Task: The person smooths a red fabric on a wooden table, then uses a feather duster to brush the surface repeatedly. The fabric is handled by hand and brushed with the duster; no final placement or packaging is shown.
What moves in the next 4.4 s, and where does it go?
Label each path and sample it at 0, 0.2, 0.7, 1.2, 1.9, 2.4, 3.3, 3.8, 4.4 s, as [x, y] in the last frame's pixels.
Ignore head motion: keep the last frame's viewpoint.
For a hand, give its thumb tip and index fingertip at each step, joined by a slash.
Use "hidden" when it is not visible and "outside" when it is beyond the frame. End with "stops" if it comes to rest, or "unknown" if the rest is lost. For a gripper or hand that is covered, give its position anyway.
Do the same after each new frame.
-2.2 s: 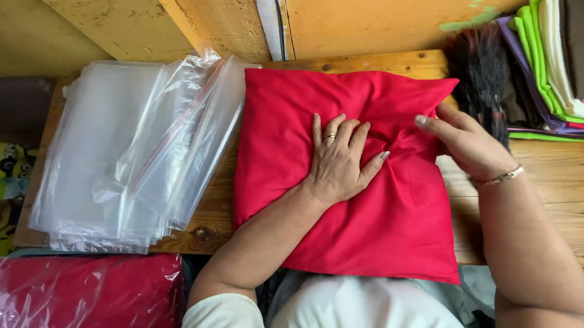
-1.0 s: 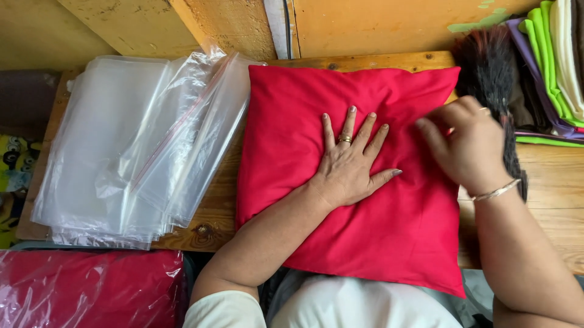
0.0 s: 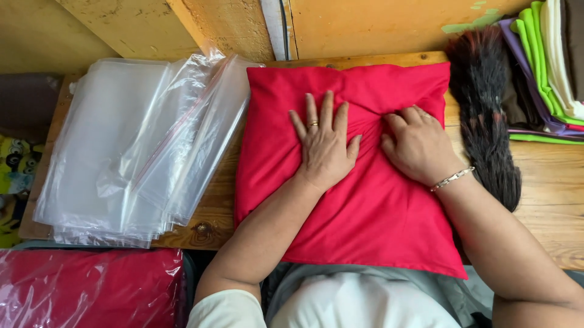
red fabric cushion: [345, 166] [344, 166] [364, 178] [365, 180] [360, 182] [363, 181] [365, 180] [358, 176] [369, 165]
left hand: [357, 141]/[344, 104] [352, 133]/[327, 100] [339, 143]/[332, 128] [341, 128]/[328, 97] [337, 132]/[334, 112] [340, 129]/[334, 101] [330, 116]/[321, 115] [318, 104]/[311, 113] [337, 143]/[315, 128]
right hand: [385, 138]/[389, 119] [372, 145]/[380, 111] [400, 148]/[393, 139] [362, 134]/[361, 111] [348, 155]/[342, 122] [345, 148]/[346, 122] [390, 171]/[427, 146] [408, 190]/[411, 185] [383, 157]/[394, 124]

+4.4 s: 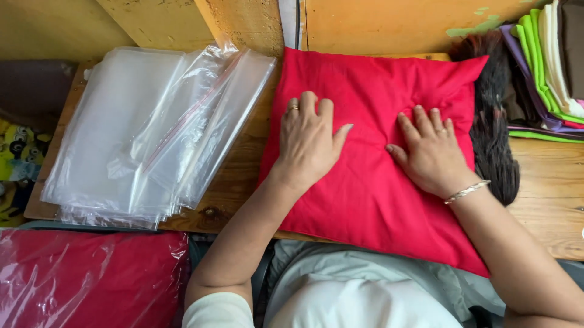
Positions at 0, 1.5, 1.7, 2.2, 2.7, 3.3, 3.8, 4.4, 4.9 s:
red fabric cushion: [376, 153] [348, 167] [349, 166] [344, 156] [344, 164] [345, 163] [347, 167] stops
left hand: [347, 129]/[326, 114] [391, 140]/[382, 119] [376, 134]/[375, 127] [386, 112]/[371, 96] [397, 145]/[383, 104] [397, 128]/[376, 102] [390, 131]/[379, 109] [388, 132]/[380, 102] [388, 134]/[375, 100]
right hand: [389, 146]/[400, 116] [404, 120]/[419, 90] [400, 113]/[427, 85] [399, 139]/[402, 138] [397, 140]/[399, 138] [400, 125]/[393, 110] [403, 123]/[392, 105] [422, 105]/[407, 111] [458, 86]/[465, 72]

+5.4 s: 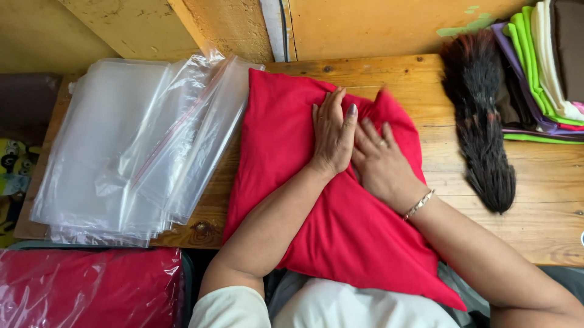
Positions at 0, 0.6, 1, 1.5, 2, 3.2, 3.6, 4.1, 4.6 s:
red fabric cushion: [333, 187] [334, 177] [331, 183] [340, 181] [371, 159] [367, 151] [363, 134] [361, 154] [357, 148]
left hand: [354, 109]/[346, 90] [360, 115]/[347, 87] [353, 113]/[341, 87] [366, 111]/[350, 92] [380, 136]/[364, 111] [367, 183]/[359, 142] [352, 159]/[342, 123] [337, 177]/[326, 145] [369, 143]/[366, 113]
right hand: [350, 164]/[343, 141] [357, 126]/[356, 92] [347, 150]/[350, 116] [379, 185]/[392, 146] [435, 185]/[442, 148] [390, 195]/[388, 157] [387, 173]/[401, 135] [424, 187]/[429, 173] [379, 150]/[388, 117]

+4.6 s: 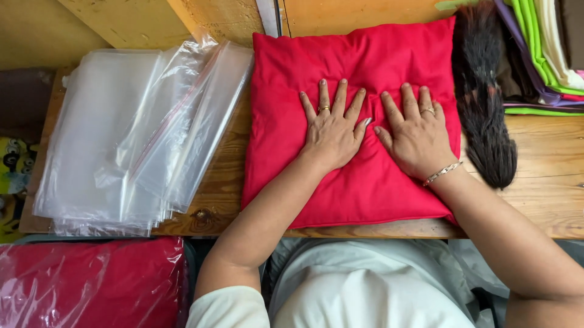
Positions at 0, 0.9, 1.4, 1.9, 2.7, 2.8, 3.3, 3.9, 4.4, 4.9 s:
red fabric cushion: [354, 128] [348, 162] [345, 164] [339, 170] [347, 164] [339, 179] [366, 136] [360, 121] [362, 148] [359, 144]
left hand: [365, 122]/[362, 91] [353, 114]/[346, 80] [353, 117]/[351, 86] [353, 119]/[352, 93] [359, 127]/[328, 76] [351, 136]/[324, 79] [367, 109]/[345, 40] [348, 151]/[333, 112] [325, 170]/[319, 144] [353, 132]/[340, 87]
right hand: [376, 128]/[385, 94] [363, 109]/[367, 83] [347, 109]/[357, 82] [334, 133]/[354, 91] [374, 106]/[391, 66] [364, 138]/[368, 94] [402, 124]/[419, 63] [397, 154]/[395, 124] [421, 174]/[410, 159] [376, 144]/[366, 101]

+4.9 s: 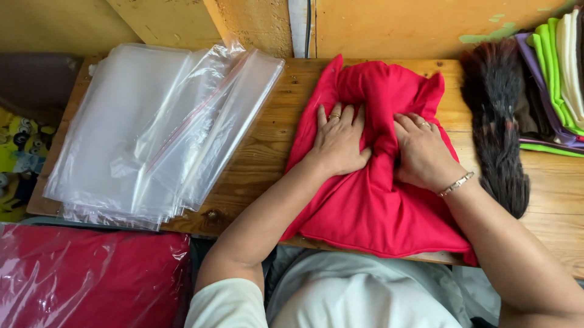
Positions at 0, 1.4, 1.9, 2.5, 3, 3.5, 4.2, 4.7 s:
red fabric cushion: [376, 162] [382, 183] [383, 176] [384, 166] [393, 131] [380, 167] stops
left hand: [371, 150]/[363, 105] [371, 136]/[376, 100] [357, 132]/[358, 118] [336, 115]/[333, 109] [316, 120]/[297, 129] [363, 129]/[353, 99] [348, 129]/[360, 111] [355, 126]/[359, 115]
right hand: [392, 164]/[387, 121] [394, 163]/[389, 123] [393, 142]/[396, 99] [403, 155]/[440, 97] [464, 76]/[476, 81] [389, 175]/[386, 140] [398, 151]/[402, 133] [381, 156]/[373, 132]

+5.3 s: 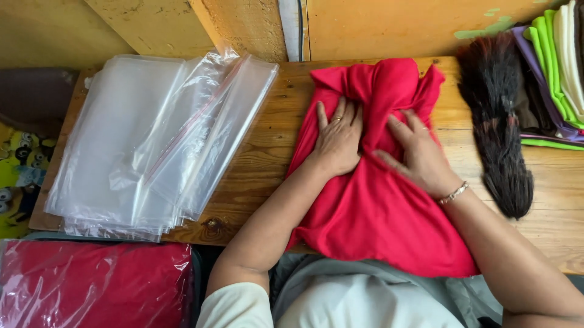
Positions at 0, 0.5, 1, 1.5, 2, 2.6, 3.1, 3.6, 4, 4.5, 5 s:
red fabric cushion: [374, 169] [394, 167] [389, 182] [384, 173] [390, 159] [386, 130] [389, 162] [383, 159] [379, 160] [393, 165] [396, 168]
left hand: [360, 150]/[361, 106] [371, 133]/[327, 86] [358, 130]/[351, 120] [355, 136]/[354, 126] [379, 238]/[380, 169] [377, 190]/[372, 138] [385, 149]/[370, 127] [380, 148]/[370, 115] [376, 147]/[366, 114] [365, 139]/[357, 112] [369, 146]/[364, 108]
right hand: [375, 155]/[385, 115] [445, 111]/[478, 81] [416, 132]/[428, 119] [418, 132]/[422, 126] [416, 225]/[390, 184] [397, 203]/[392, 171] [418, 174]/[421, 130] [376, 148]/[379, 117] [386, 135]/[391, 117] [408, 106]/[407, 93] [383, 114]/[387, 103]

